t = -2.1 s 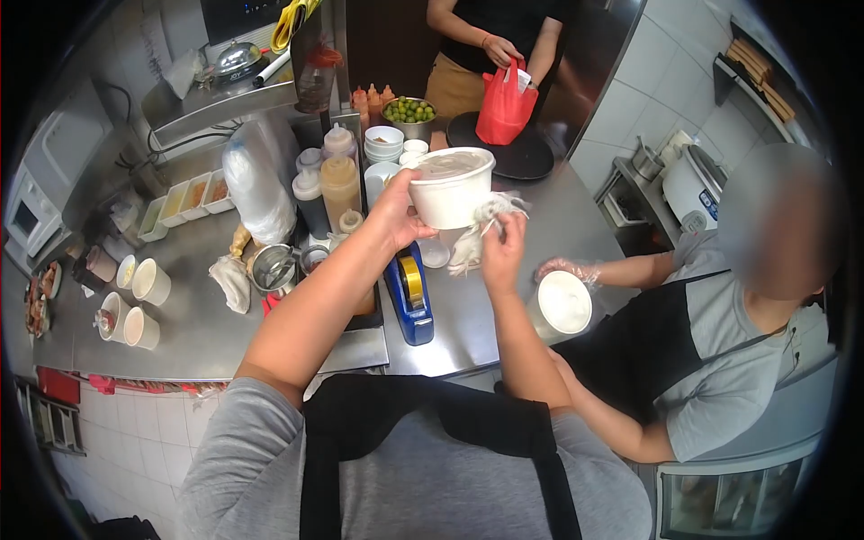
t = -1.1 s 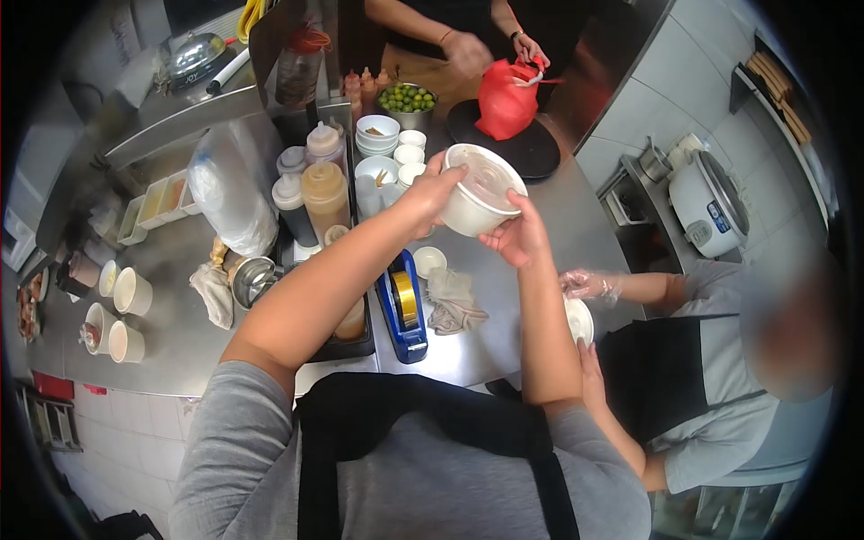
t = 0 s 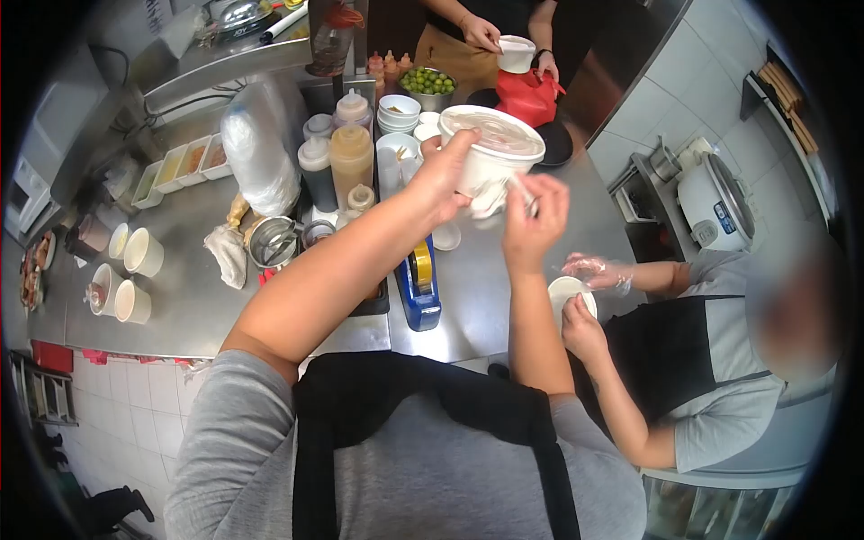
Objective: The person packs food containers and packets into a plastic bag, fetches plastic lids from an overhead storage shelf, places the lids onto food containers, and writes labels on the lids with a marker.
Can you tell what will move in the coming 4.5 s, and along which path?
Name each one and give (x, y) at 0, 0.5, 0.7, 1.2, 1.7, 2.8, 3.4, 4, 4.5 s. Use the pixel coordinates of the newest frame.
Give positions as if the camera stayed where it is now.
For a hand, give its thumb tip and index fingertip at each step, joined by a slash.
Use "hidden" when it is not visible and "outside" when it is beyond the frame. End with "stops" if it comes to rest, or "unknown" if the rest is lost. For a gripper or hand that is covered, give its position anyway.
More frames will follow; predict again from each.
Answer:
large white lidded food tub: (489, 148) (492, 130) (485, 152) (468, 177) (515, 132) (441, 130) stops
crumpled white wiping cloth: (494, 196) (487, 223) (508, 196) (470, 283) stops
small white tub with pinkish lidded top: (131, 301) (131, 301) (131, 301) (131, 301) (131, 301) (126, 299) (138, 311) (141, 326) (172, 296)
left hand: (476, 128)/(452, 136) (460, 105)/(467, 114) (459, 129)/(451, 136) (494, 225)/(432, 175) (259, 295)/(230, 269) (136, 296)/(110, 287) (143, 328)/(113, 300) (147, 344)/(131, 328) (181, 335)/(163, 307)
right hand: (512, 188)/(520, 176) (511, 209)/(523, 211) (520, 195)/(535, 197) (529, 181)/(490, 170) (550, 141)/(524, 141) (591, 129)/(589, 125) (287, 264)/(318, 224) (148, 310)/(153, 308) (444, 285)/(457, 279)

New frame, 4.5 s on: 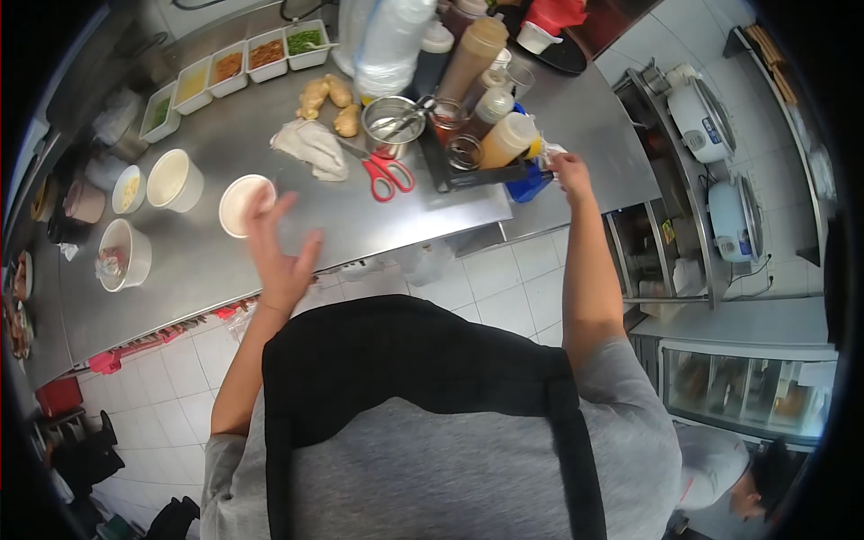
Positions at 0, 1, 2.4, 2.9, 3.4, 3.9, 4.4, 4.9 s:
small white tub with pinkish lidded top: (248, 207) (248, 207) (239, 182) (231, 148) stops
white lidded tub of rice: (174, 181) (174, 181) (179, 176) (258, 213) stops
left hand: (324, 230)/(297, 194) (550, 209)/(543, 208) (184, 177)/(157, 157) (270, 225)/(237, 186) (529, 215)/(531, 221) (553, 189)/(543, 196) (549, 228)/(542, 224) (211, 232)/(211, 242)
right hand: (548, 159)/(552, 155) (514, 274)/(512, 266) (237, 232)/(212, 205) (411, 133)/(437, 91) (553, 164)/(561, 151) (559, 286)/(566, 269) (481, 288)/(474, 276) (300, 190)/(297, 171)

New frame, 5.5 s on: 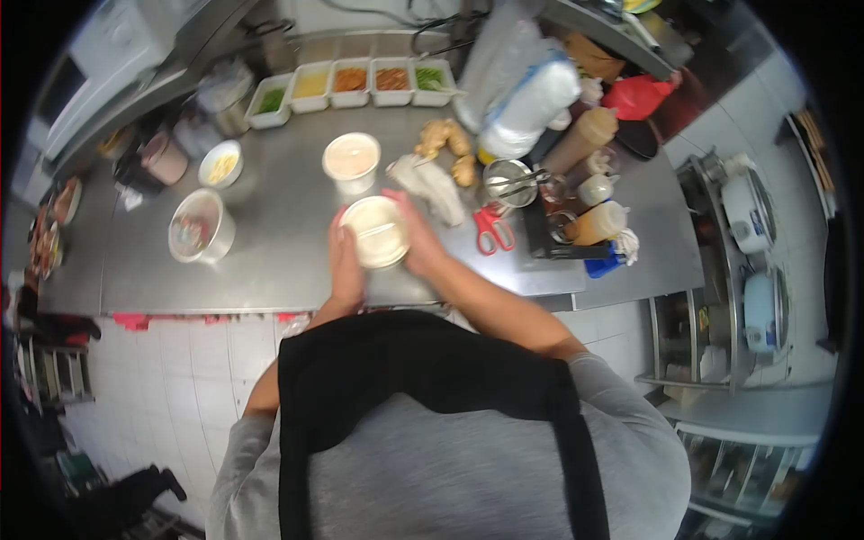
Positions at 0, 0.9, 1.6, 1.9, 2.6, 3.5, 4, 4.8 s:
black marker pen: hidden hidden hidden (655, 177) (518, 156) (386, 204) (394, 197) (405, 193)
black marker cap: hidden hidden hidden hidden (432, 287) (413, 283) (404, 282) (404, 283)
left hand: (334, 227)/(340, 210) (385, 243)/(367, 205) (402, 241)/(387, 207) (441, 279)/(439, 251) (440, 300)/(431, 297) unknown
right hand: (410, 191)/(392, 188) (797, 439)/(792, 448) (614, 177)/(617, 169) (669, 163)/(660, 160) (545, 96)/(503, 121) (351, 210)/(366, 217) (360, 200)/(375, 207) (374, 192)/(388, 200)

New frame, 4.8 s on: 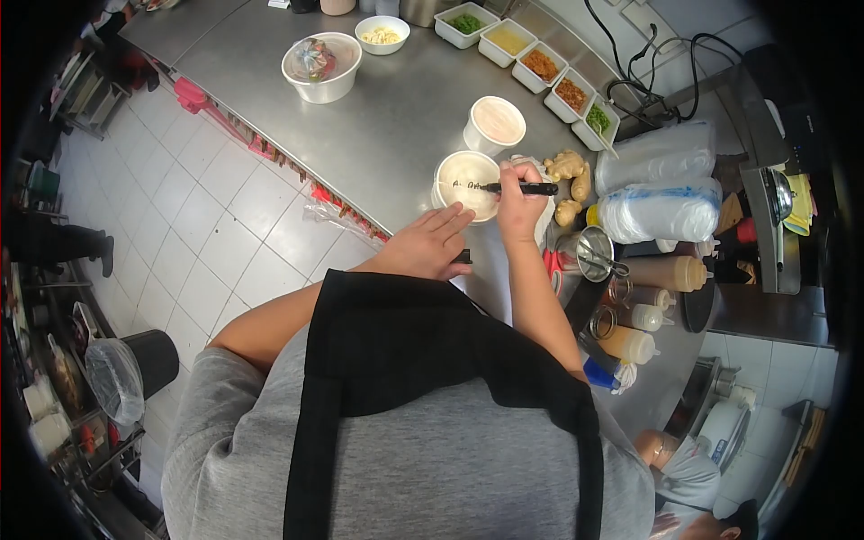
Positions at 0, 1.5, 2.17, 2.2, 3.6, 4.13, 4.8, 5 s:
small white tub with pinkish lidded top: (494, 124) (494, 124) (494, 124) (494, 124) (487, 186) (448, 49) (413, 45) (413, 45)
white lidded tub of rice: (467, 185) (467, 185) (467, 185) (467, 185) (396, 73) (404, 80) stops
small clear bag of condiment packets: (313, 59) (313, 59) (313, 59) (313, 59) (313, 59) (313, 59) (313, 59) (334, 54)
black marker pen: (521, 189) (522, 189) (528, 188) (528, 187) (516, 155) (509, 44) (473, 142) (476, 168)
black marker cap: (463, 256) (475, 249) (474, 248) (475, 247) (402, 110) (274, 39) (303, 54) (329, 53)
left hand: (465, 272)/(450, 246) (474, 264)/(467, 239) (473, 264)/(464, 240) (473, 264)/(464, 240) (415, 117)/(404, 105) (280, 44)/(281, 34) (308, 58)/(311, 45) (326, 58)/(334, 48)
right hand: (501, 165)/(506, 182) (504, 177)/(508, 182) (511, 178)/(516, 185) (512, 177)/(517, 184) (497, 153)/(500, 148) (481, 38)/(493, 35) (450, 135)/(465, 126) (453, 164)/(468, 153)

